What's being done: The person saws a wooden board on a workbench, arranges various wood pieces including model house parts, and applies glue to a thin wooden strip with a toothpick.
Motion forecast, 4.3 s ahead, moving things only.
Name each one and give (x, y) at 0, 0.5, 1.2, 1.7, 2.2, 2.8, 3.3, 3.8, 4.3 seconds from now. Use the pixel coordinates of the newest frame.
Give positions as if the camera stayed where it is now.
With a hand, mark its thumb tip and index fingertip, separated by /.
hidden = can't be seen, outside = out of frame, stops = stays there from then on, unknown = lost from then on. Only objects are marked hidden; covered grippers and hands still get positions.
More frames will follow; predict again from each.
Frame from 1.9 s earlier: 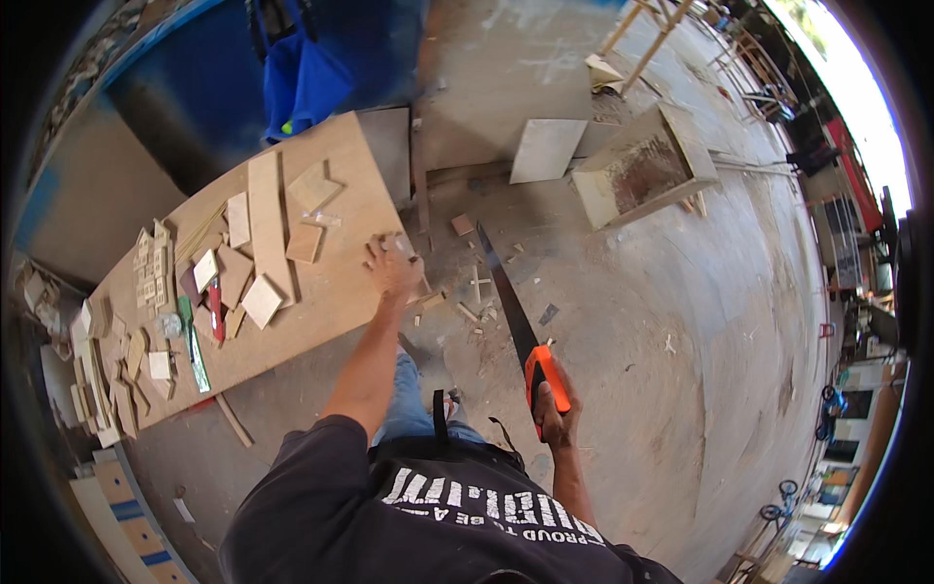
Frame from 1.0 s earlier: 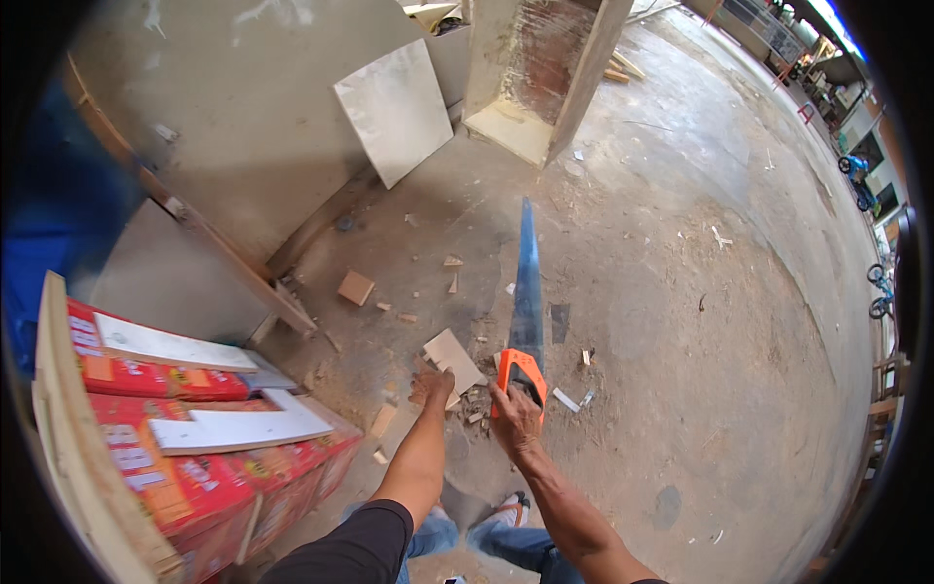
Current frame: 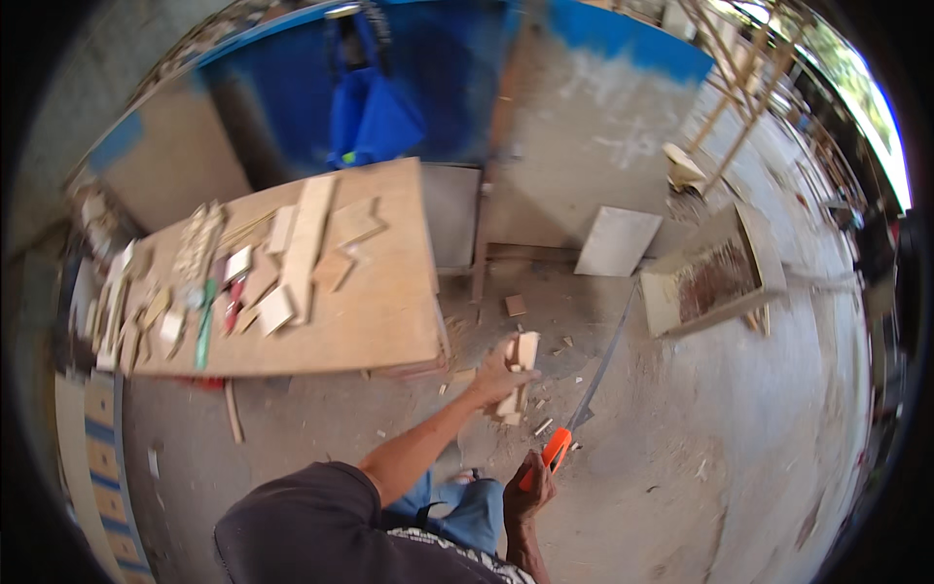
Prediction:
hand saw with orange handle: (587, 397) (490, 328) (357, 254) (334, 241) (326, 237) stops
sawn rectangular plywood piece: (517, 372) (339, 289) (337, 313) stops
small stack of square wood tiles: (274, 310) (274, 310) (274, 310) (277, 310) (212, 325) (156, 377) (135, 356) (144, 310) (145, 296)
left hand: (534, 372)/(509, 335) (373, 295)/(347, 282) (268, 306)/(247, 302) (300, 323)/(270, 316) (227, 347)/(203, 320) (172, 386)/(172, 376) (142, 373)/(147, 366) (133, 339)/(134, 337) (131, 352)/(132, 349)
right hand: (528, 456)/(532, 450) (465, 456)/(457, 445) (360, 337)/(341, 322) (346, 334)/(325, 308) (239, 332)/(248, 306) (167, 395)/(159, 356) (150, 371)/(143, 337) (159, 330)/(160, 295) (159, 317)/(163, 284)

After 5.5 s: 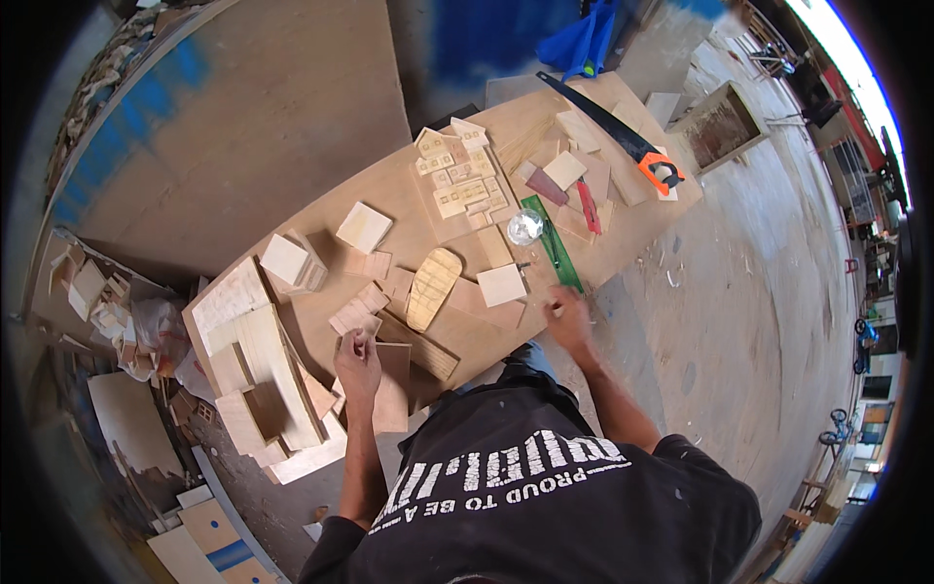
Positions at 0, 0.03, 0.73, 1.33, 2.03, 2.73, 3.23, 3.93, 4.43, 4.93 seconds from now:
yellowish square wood tile: hidden hidden hidden hidden hidden (368, 238) (363, 263) stops
miniature wooden bench: (241, 422) (241, 422) (241, 422) (241, 422) (288, 329) (367, 165) (347, 200) (339, 211) stops
wooden model house panel: (460, 175) (460, 175) (460, 175) (460, 175) (460, 175) (460, 175) (460, 175) (465, 172) (461, 168) (397, 179)
left hand: (372, 337)/(362, 331) (374, 331)/(364, 326) (465, 316)/(459, 318) (371, 378)/(366, 382) (310, 344)/(284, 314) (377, 257)/(356, 235) (378, 266)/(353, 245) (434, 214)/(426, 201) (422, 185)/(415, 184) (347, 229)/(341, 220)
right hand: (543, 305)/(546, 289) (555, 298)/(559, 282) (528, 196)/(522, 189) (499, 167)/(491, 155) (406, 298)/(378, 249) (384, 191)/(383, 146) (381, 208)/(349, 185) (504, 177)/(502, 163) (495, 180)/(487, 172) (463, 170)/(442, 159)

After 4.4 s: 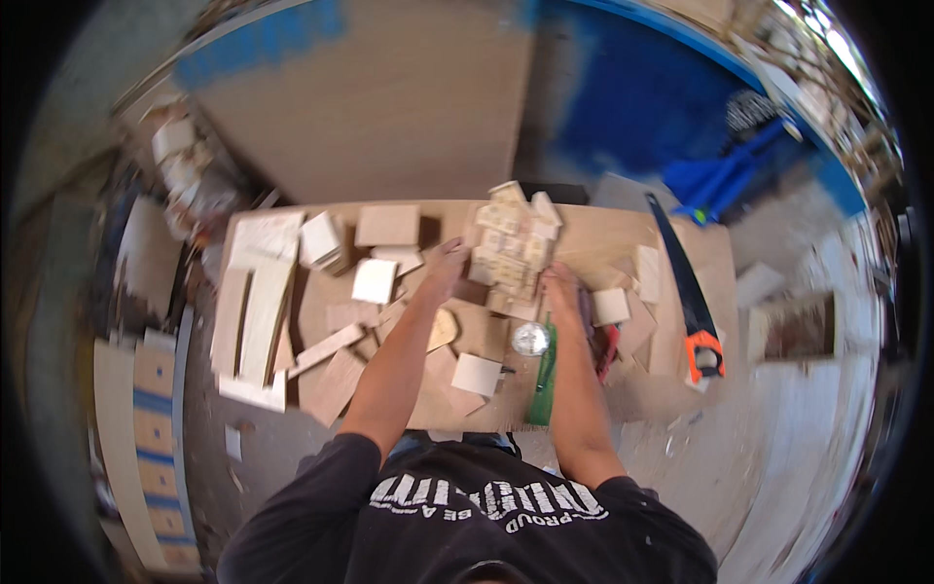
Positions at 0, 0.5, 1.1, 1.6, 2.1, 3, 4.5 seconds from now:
wooden model house panel: (511, 251) (416, 243) (224, 298) (237, 299) stops
boat-shaped slatted wood piece: (439, 328) (439, 328) (439, 328) (439, 328) (439, 328) (439, 328) (366, 340)
left hand: (469, 245)/(468, 240) (370, 252)/(374, 239) (240, 344)/(230, 338) (243, 366)/(237, 356) (224, 354)/(225, 347) (345, 383)/(344, 383) (349, 367)/(335, 338)
right hand: (544, 276)/(544, 263) (492, 262)/(484, 240) (276, 300)/(280, 282) (280, 301)/(297, 287) (298, 325)/(308, 300) (455, 399)/(459, 390) (395, 339)/(404, 303)

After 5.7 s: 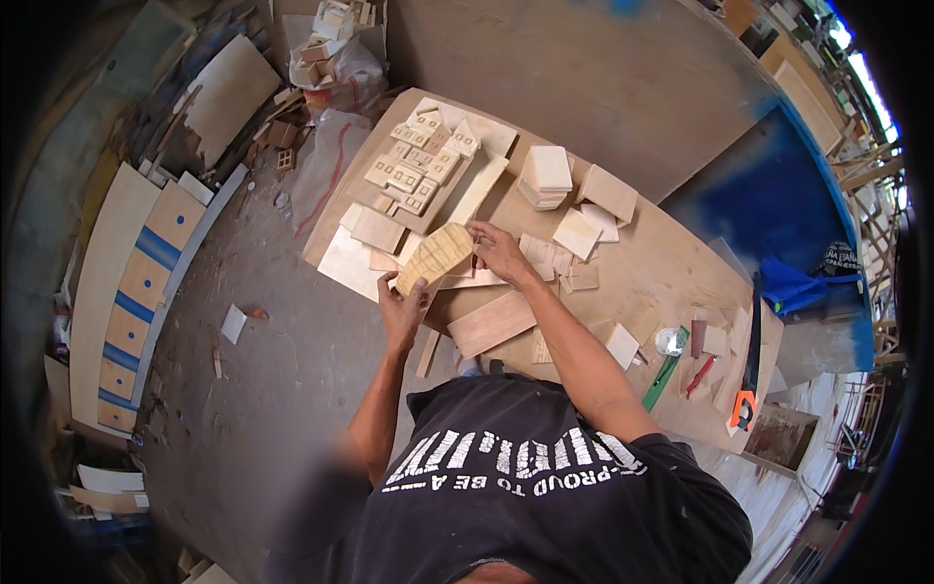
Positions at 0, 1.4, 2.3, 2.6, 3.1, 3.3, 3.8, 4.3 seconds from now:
pale square wood tile: (622, 346) (627, 342) (584, 286) (570, 261) (589, 239) stops
narrow pinkish plywood plank: hidden (597, 348) (556, 297) (544, 273) (553, 271) (553, 271) (545, 258) (521, 238)
long thin wooden strip: (474, 277) (474, 277) (474, 277) (474, 277) (474, 277) (474, 277) (523, 274) (525, 276)
wide pinkish plywood plank: (492, 323) (507, 309) (513, 306) (512, 299) (504, 315) (514, 316) stops
left hand: (422, 281)/(403, 273) (506, 336)/(498, 296) (503, 331)/(499, 288) (506, 326)/(491, 282) (476, 348)/(481, 302) (492, 332)/(496, 294) (486, 289)/(498, 270) (484, 291)/(487, 283)
right hand: (474, 248)/(468, 225) (593, 369)/(609, 323) (552, 301)/(570, 258) (536, 273)/(555, 229) (569, 313)/(595, 284) (558, 302)/(581, 279) (548, 291)/(568, 276) (534, 309)/(544, 289)

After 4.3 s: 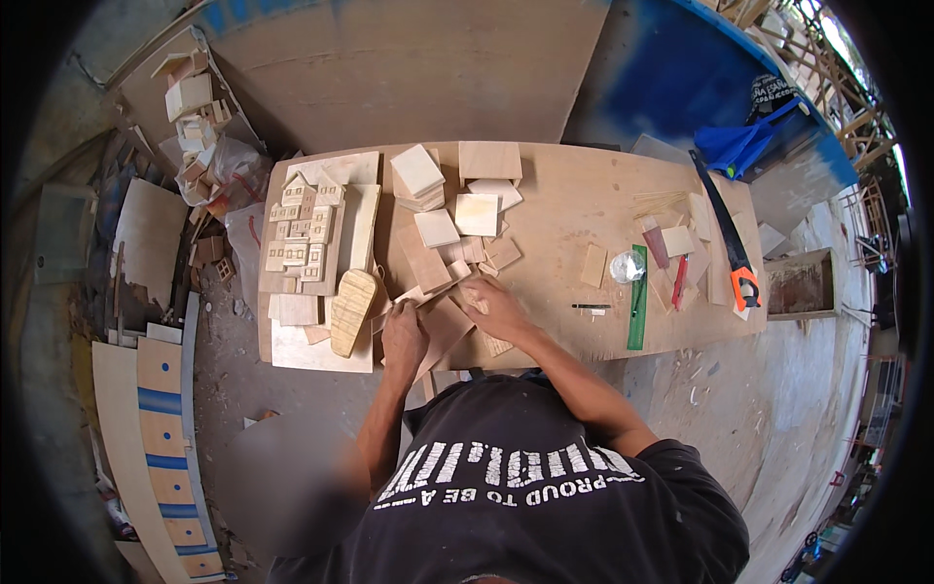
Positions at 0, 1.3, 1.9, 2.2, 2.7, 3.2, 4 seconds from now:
small stack of square wood tiles: (498, 191) (498, 191) (498, 191) (498, 191) (498, 191) (490, 199) (568, 192)
yellowish square wood tile: (477, 215) (477, 215) (477, 215) (477, 215) (476, 220) (429, 328) hidden
pale square wood tile: (436, 228) (436, 228) (449, 216) (515, 189) (516, 189) (434, 311) (582, 183)
left hand: (415, 314)/(416, 305) (392, 176)/(396, 191) (452, 243)/(427, 225) (483, 231)/(459, 214) (488, 240)/(463, 232) (448, 340)/(423, 342) (562, 277)/(539, 254)
right hand: (468, 308)/(469, 284) (564, 343)/(569, 330) (550, 275)/(551, 261) (554, 270)/(554, 259) (548, 243)/(549, 233) (483, 221)/(511, 194) (568, 196)/(569, 188)

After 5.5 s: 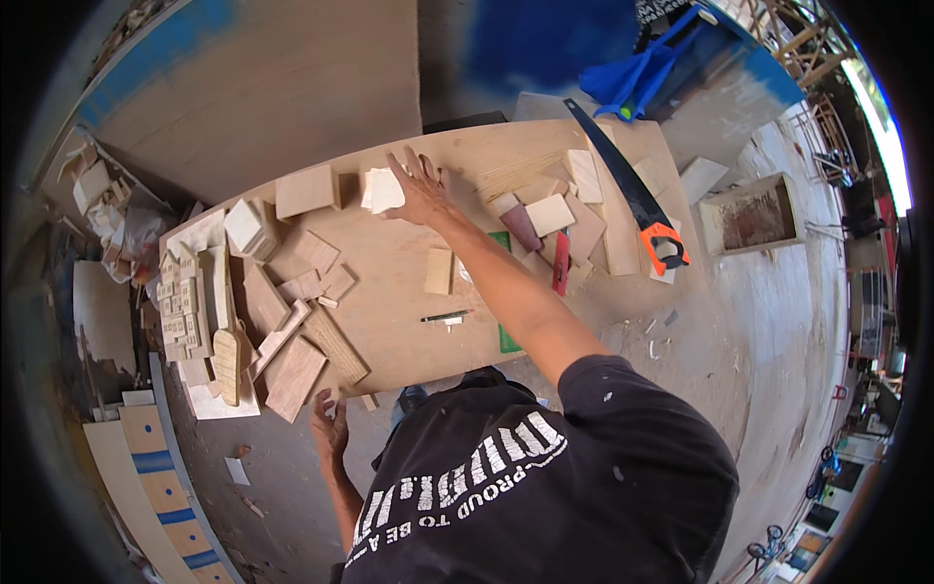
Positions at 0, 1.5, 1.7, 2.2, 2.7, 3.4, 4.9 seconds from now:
small white wood tile: (549, 215) (401, 147) (389, 135) (387, 180) (376, 191) (380, 173) (377, 191)
small wooden model part: hidden hidden hidden hidden (366, 330) (344, 416) (362, 421)
left hand: (341, 401)/(328, 390) (353, 425)/(339, 420) (350, 433)/(337, 429) (339, 434)/(327, 429) (368, 333)/(357, 330) (348, 407)/(340, 406) (367, 413)/(355, 421)
right hand: (395, 213)/(398, 161) (407, 158)/(412, 148) (391, 152)/(410, 126) (393, 194)/(416, 169) (377, 353)/(373, 326) (404, 193)/(387, 157) (416, 203)/(377, 171)

